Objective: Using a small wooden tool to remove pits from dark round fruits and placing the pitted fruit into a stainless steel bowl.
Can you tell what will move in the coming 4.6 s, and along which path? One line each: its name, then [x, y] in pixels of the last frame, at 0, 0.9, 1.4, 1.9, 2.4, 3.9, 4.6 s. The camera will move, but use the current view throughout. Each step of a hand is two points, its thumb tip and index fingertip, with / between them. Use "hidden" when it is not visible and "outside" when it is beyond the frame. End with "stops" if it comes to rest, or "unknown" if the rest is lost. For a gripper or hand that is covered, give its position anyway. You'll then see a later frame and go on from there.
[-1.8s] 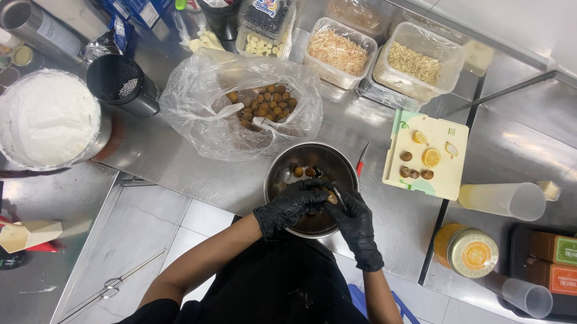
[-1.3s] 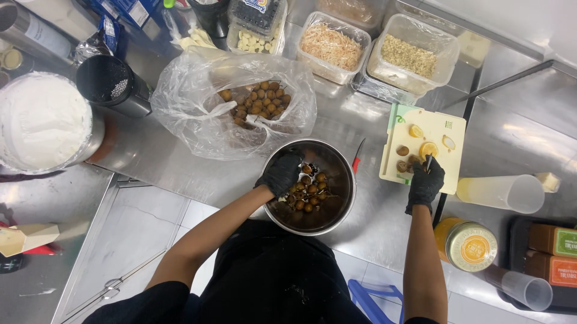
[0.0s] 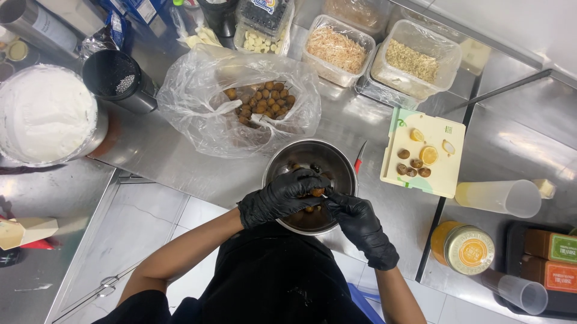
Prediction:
small wooden-handled pitting tool: [330, 198] [333, 201] [325, 196] [327, 202] [325, 204] [324, 195] [348, 217]
round brown fruit: [317, 191] [315, 172] [316, 187] [318, 197] [317, 198] [314, 187] [312, 190]
left hand: [319, 204]/[329, 185] [312, 182]/[316, 159] [313, 204]/[320, 177] [314, 207]/[323, 188] [316, 205]/[321, 200] [310, 191]/[314, 180] [318, 198]/[319, 189]
right hand: [327, 210]/[323, 198] [329, 208]/[335, 188] [333, 210]/[327, 203] [329, 208]/[321, 206] [328, 216]/[321, 217] [323, 207]/[319, 190] [326, 218]/[321, 201]

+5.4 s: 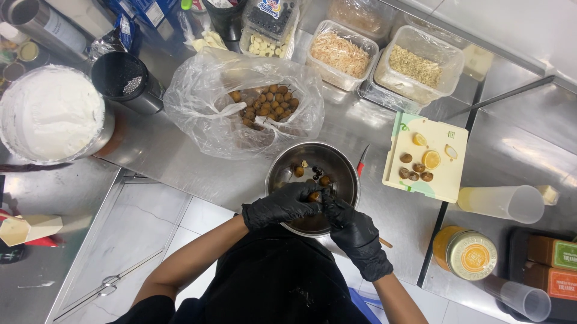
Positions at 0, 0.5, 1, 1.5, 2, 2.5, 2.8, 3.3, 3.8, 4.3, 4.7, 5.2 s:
small wooden-handled pitting tool: [353, 220] [355, 217] [342, 201] [348, 207] [339, 197] [432, 190] [434, 193] [428, 196] [372, 192] [336, 196] [334, 201] [329, 198]
round brown fruit: [315, 196] [316, 194] [312, 191] [312, 190] [330, 195] [429, 181] stops
round brown fruit: hidden hidden hidden hidden hidden hidden hidden hidden hidden [326, 180] [324, 190] [321, 190]
left hand: [321, 209]/[325, 196] [320, 207]/[319, 202] [315, 204]/[321, 191] [314, 202]/[326, 185] [320, 203]/[321, 175] [303, 202]/[300, 189] [304, 191]/[303, 176] [309, 195]/[324, 182] [319, 198]/[322, 196] [325, 190]/[332, 180] [322, 203]/[334, 184] [320, 201]/[327, 180]
right hand: [332, 218]/[324, 202] [336, 218]/[325, 194] [337, 206]/[338, 192] [340, 194]/[335, 189] [329, 206]/[331, 191] [421, 181]/[430, 184] [417, 188]/[436, 182] [413, 197]/[436, 188] [365, 196]/[374, 182] [338, 205]/[333, 197] [335, 214]/[332, 195] [325, 210]/[323, 201]

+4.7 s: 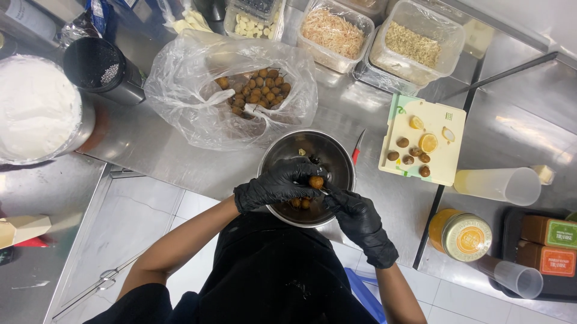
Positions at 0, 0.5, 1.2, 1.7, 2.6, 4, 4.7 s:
small wooden-handled pitting tool: [327, 193] [322, 189] [328, 191] [330, 192] [327, 201] [328, 184] [421, 179]
round brown fruit: [316, 182] [312, 185] [306, 164] [317, 184] [318, 200] [316, 182] [416, 175]
left hand: [315, 196]/[326, 176] [313, 194]/[319, 173] [308, 172]/[311, 154] [316, 193]/[326, 170] [315, 206]/[329, 186] [313, 178]/[321, 171] [291, 190]/[291, 183]
right hand: [329, 205]/[325, 187] [318, 202]/[316, 193] [328, 203]/[335, 183] [337, 203]/[328, 201] [331, 208]/[325, 209] [328, 196]/[332, 178] [406, 173]/[417, 175]

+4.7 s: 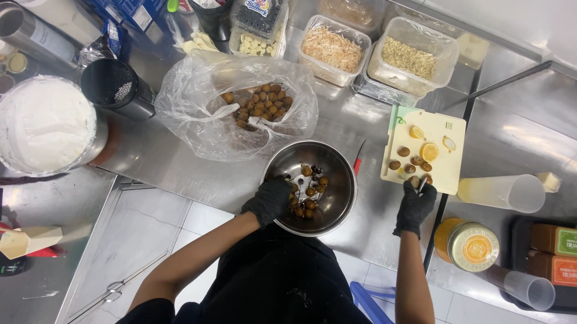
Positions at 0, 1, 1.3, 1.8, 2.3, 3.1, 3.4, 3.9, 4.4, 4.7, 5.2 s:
small wooden-handled pitting tool: [421, 185] [336, 192] [326, 193] [323, 195] [335, 201] [327, 195] [320, 208] [344, 217] [335, 210] [336, 208] [342, 192]
round brown fruit: [414, 181] [418, 168] stops
round brown fruit: hidden [317, 171] [316, 180] [310, 186] [301, 162] [314, 186] [311, 197] [311, 200] [311, 186] [312, 183] [331, 191]
left hand: [292, 198]/[292, 192] [314, 182]/[317, 166] [314, 195]/[320, 173] [314, 199]/[319, 181] [311, 179]/[311, 160] [308, 198]/[320, 175] [305, 202]/[321, 190] [314, 213]/[318, 200] [311, 190]/[317, 183] [306, 185]/[317, 178] [315, 196]/[321, 186]
right hand: [406, 180]/[417, 182] [340, 200]/[338, 191] [331, 204]/[330, 190] [321, 210]/[320, 200] [329, 206]/[328, 195] [335, 207]/[330, 200] [328, 221]/[321, 210] [327, 219]/[322, 210] [323, 214]/[319, 191] [336, 202]/[332, 191] [329, 201]/[337, 184]

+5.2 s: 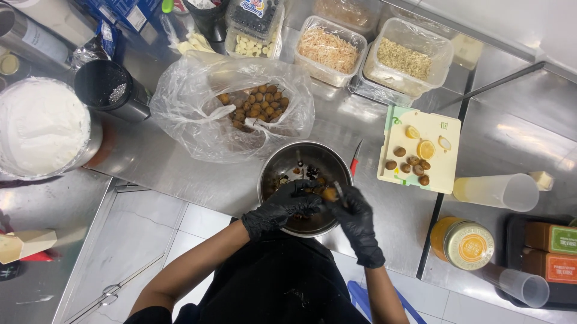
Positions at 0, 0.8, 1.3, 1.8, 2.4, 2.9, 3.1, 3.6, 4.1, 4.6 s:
small wooden-handled pitting tool: [341, 194] [419, 182] [414, 191] [338, 192] [331, 196] [330, 210] [336, 198] [333, 199] [324, 201] [323, 204]
round brown fruit: [330, 194] [414, 165] stops
round brown fruit: hidden hidden hidden [325, 173] [321, 187] [320, 189] [310, 169] [315, 182] [316, 192] [320, 195]
left hand: [313, 199]/[319, 189] [294, 192]/[299, 185] [317, 185]/[326, 182] [323, 179]/[329, 171] [320, 201]/[330, 178] [318, 202]/[327, 189] [315, 187]/[312, 165] [310, 187]/[320, 171] [312, 203]/[319, 182] [306, 209]/[321, 187]
right hand: [328, 204]/[336, 186] [410, 181]/[420, 174] [405, 189]/[409, 186] [342, 201]/[341, 186] [335, 210]/[332, 196] [327, 205]/[326, 192] [330, 206]/[330, 200] [337, 212]/[330, 204] [328, 214]/[321, 207] [326, 216]/[320, 209]

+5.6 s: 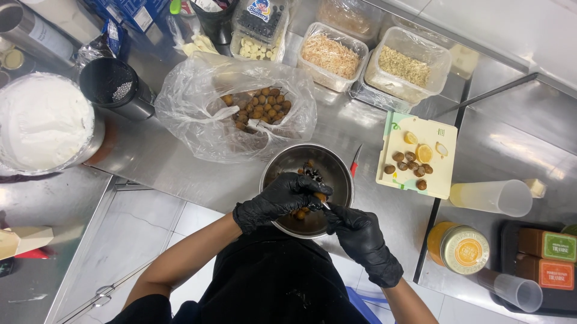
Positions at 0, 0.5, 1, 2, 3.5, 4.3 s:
small wooden-handled pitting tool: [327, 207] [349, 212] [327, 204] [412, 181] [335, 190] [328, 196]
round brown fruit: [320, 197] [315, 199] [312, 183] [404, 176] stops
left hand: [319, 206]/[329, 195] [314, 210]/[324, 197] [311, 193]/[315, 181] [306, 197]/[305, 181] [313, 188]/[323, 176] [321, 200]/[327, 183]
right hand: [332, 220]/[326, 207] [331, 214]/[326, 202] [318, 209]/[316, 191] [398, 176]/[407, 177] [336, 198]/[332, 185] [331, 212]/[326, 203]

